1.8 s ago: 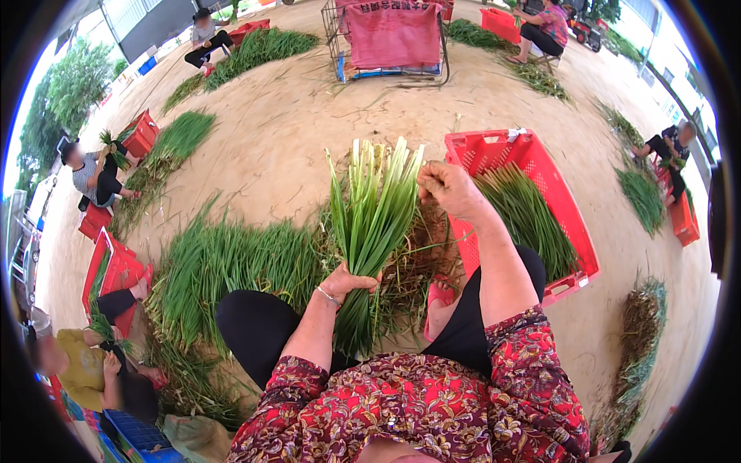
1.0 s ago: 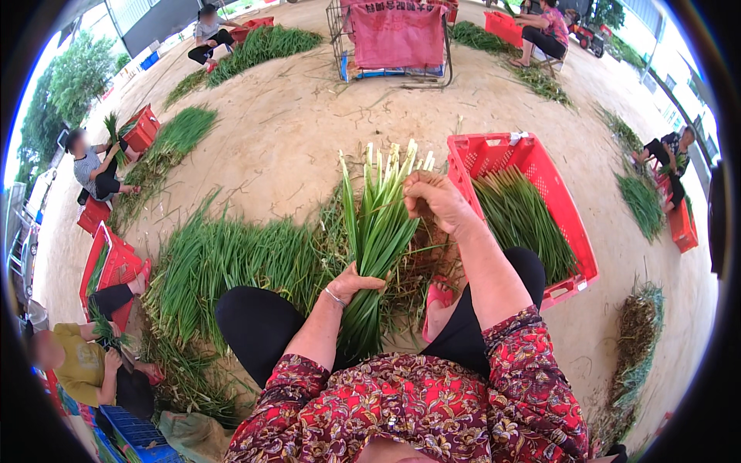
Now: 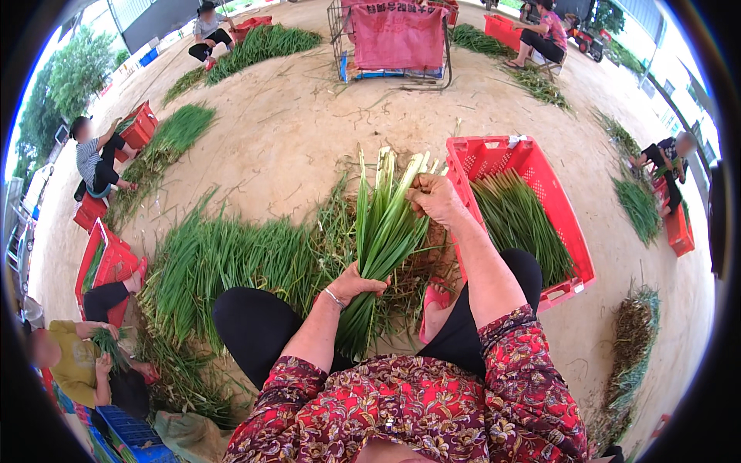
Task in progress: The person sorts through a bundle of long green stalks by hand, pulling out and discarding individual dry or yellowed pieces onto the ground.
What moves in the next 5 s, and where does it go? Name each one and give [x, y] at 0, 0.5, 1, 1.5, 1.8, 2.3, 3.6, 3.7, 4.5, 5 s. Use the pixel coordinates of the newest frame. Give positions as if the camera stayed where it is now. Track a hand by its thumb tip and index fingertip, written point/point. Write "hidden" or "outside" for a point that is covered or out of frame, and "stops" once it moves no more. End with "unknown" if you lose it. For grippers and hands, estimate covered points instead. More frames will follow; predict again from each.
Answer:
bundle of long green stalks: [377, 243] [377, 245] [371, 243] [369, 248] [368, 248] [368, 247] [355, 237] [363, 238] [344, 229] [360, 233]
left hand: [385, 286]/[387, 270] [384, 289]/[389, 275] [383, 279]/[382, 263] [378, 284]/[378, 267] [379, 281]/[378, 267] [378, 282]/[374, 264] [360, 266]/[346, 246] [365, 269]/[349, 245] [349, 255]/[330, 234] [357, 259]/[340, 229]
right hand: [404, 191]/[408, 195] [410, 190]/[415, 198] [405, 191]/[407, 198] [391, 200]/[394, 200] [393, 201]/[395, 203] [398, 188]/[395, 193] [382, 192]/[380, 179] [390, 189]/[391, 173] [406, 246]/[407, 240] [400, 181]/[404, 178]

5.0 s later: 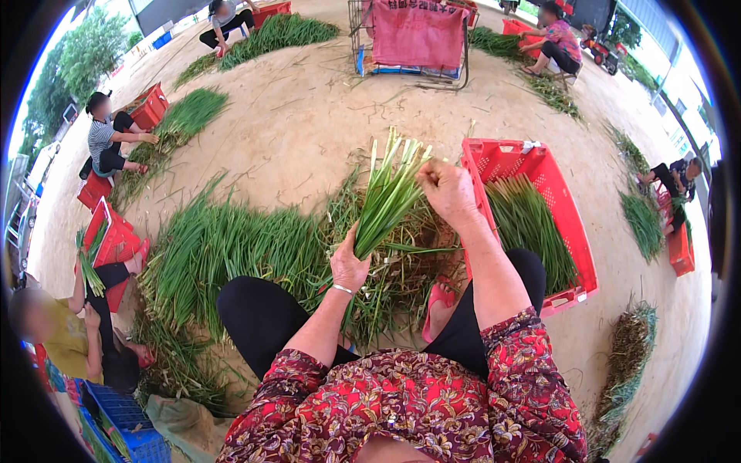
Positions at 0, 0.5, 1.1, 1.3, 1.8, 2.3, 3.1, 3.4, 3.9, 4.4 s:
bundle of long green stalks: [373, 226] [381, 235] [377, 225] [385, 226] [385, 226] [387, 236] [378, 223] [346, 210] [340, 201] [397, 224]
left hand: [368, 252]/[353, 221] [371, 259]/[363, 219] [365, 252]/[351, 214] [370, 255]/[362, 218] [371, 253]/[362, 217] [366, 262]/[365, 226] [368, 247]/[355, 211] [345, 237]/[325, 209] [345, 229]/[317, 205] [370, 240]/[360, 215]
right hand: [420, 177]/[424, 174] [399, 198]/[407, 201] [405, 200]/[412, 198] [409, 200]/[411, 202] [461, 160]/[467, 151] [461, 176]/[464, 173] [386, 217]/[395, 210] [379, 241]/[384, 248] [357, 230]/[371, 209] [386, 213]/[383, 213]

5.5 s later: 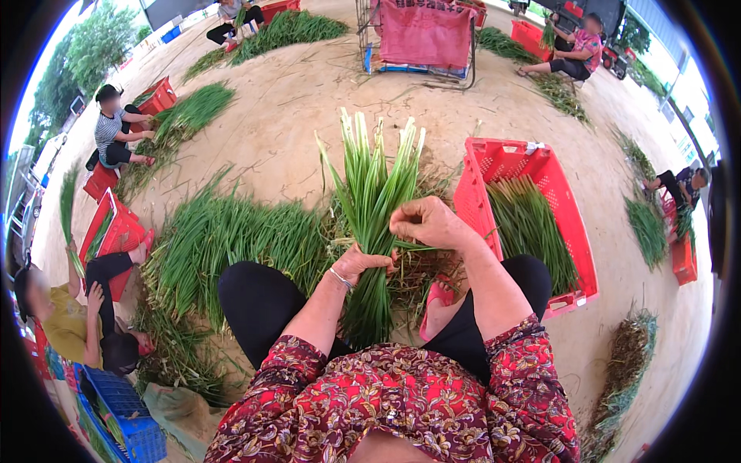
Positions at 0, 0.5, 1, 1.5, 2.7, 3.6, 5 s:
bundle of long green stalks: [373, 226] [387, 234] [388, 234] [389, 236] [366, 219] [343, 233] [356, 225]
left hand: [389, 261]/[390, 247] [396, 272]/[396, 258] [395, 276]/[395, 263] [393, 278]/[392, 264] [367, 252]/[359, 234] [341, 232]/[357, 232] [379, 239]/[375, 221]
right hand: [397, 230]/[396, 227] [415, 179]/[424, 183] [448, 156]/[449, 164] [435, 170]/[443, 179] [408, 168]/[420, 177] [406, 206]/[405, 201] [373, 220]/[373, 204]

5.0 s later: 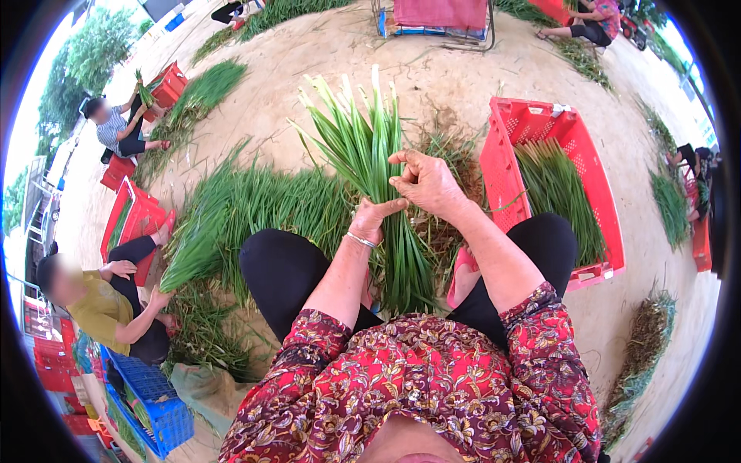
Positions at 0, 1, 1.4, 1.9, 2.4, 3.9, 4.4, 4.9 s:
bundle of long green stalks: [380, 188] [394, 186] [403, 190] [370, 194] [360, 204] [360, 200] [362, 192] [360, 194]
left hand: [404, 202]/[400, 184] [416, 214]/[410, 191] [428, 223]/[411, 179] [382, 184]/[384, 168] [353, 185]/[365, 160] [349, 191]/[359, 157] [364, 199]/[375, 170] [356, 189]/[366, 164]
right hand: [397, 181]/[397, 165] [395, 202]/[397, 200] [404, 172]/[405, 164] [428, 193]/[431, 193] [393, 233]/[392, 221] [390, 205]/[394, 209] [407, 173]/[409, 180] [413, 196]/[418, 197]

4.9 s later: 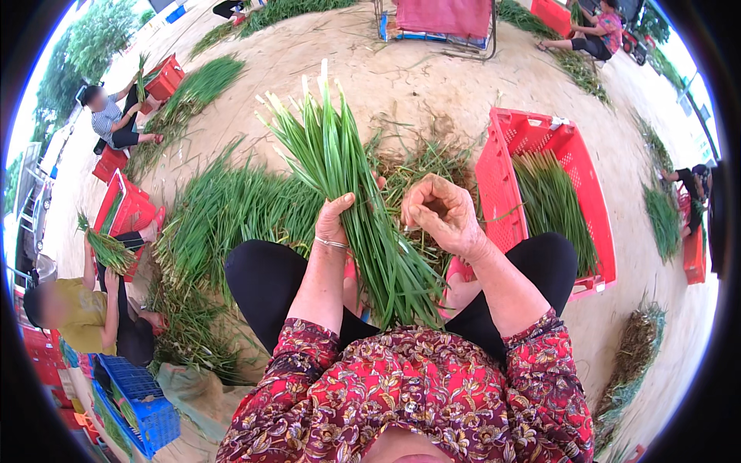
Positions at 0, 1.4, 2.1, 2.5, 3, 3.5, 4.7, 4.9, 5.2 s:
bundle of long green stalks: [357, 200] [354, 223] [338, 231] [340, 231] [340, 232] [342, 232] [346, 220] stops
left hand: [353, 196]/[364, 170] [326, 185]/[337, 169] [284, 187]/[289, 177] [287, 187]/[292, 177] [286, 188]/[291, 177] [288, 186]/[292, 177] [300, 186]/[304, 183] stops
right hand: [413, 206]/[418, 208] [519, 212]/[513, 211] [431, 231]/[424, 230] [402, 244]/[413, 245] [410, 237]/[424, 250] [398, 255]/[416, 257] [403, 248]/[415, 254] [399, 250]/[415, 252] [412, 241]/[420, 246]

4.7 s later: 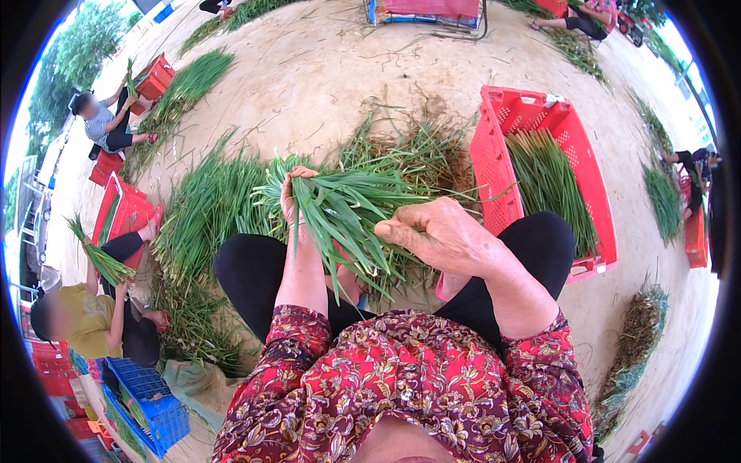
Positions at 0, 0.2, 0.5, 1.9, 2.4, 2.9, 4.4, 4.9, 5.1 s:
bundle of long green stalks: [336, 206] [334, 204] [337, 205] [342, 211] [341, 211] [341, 212] [349, 208] [344, 193] [348, 193]
short green leaf piece with yellowed tip: hidden hidden hidden hidden hidden hidden hidden [473, 226] [447, 245]
left hand: [288, 174]/[292, 171] [289, 174]/[293, 171] [290, 172]/[295, 168] [300, 172]/[306, 171] stops
right hand: [385, 231]/[400, 237] [383, 234]/[401, 235] [392, 224]/[401, 228] [393, 196]/[399, 205] [386, 233]/[389, 233] [384, 231]/[387, 229] [412, 222]/[425, 235] [463, 217]/[456, 218] [438, 229]/[426, 229]

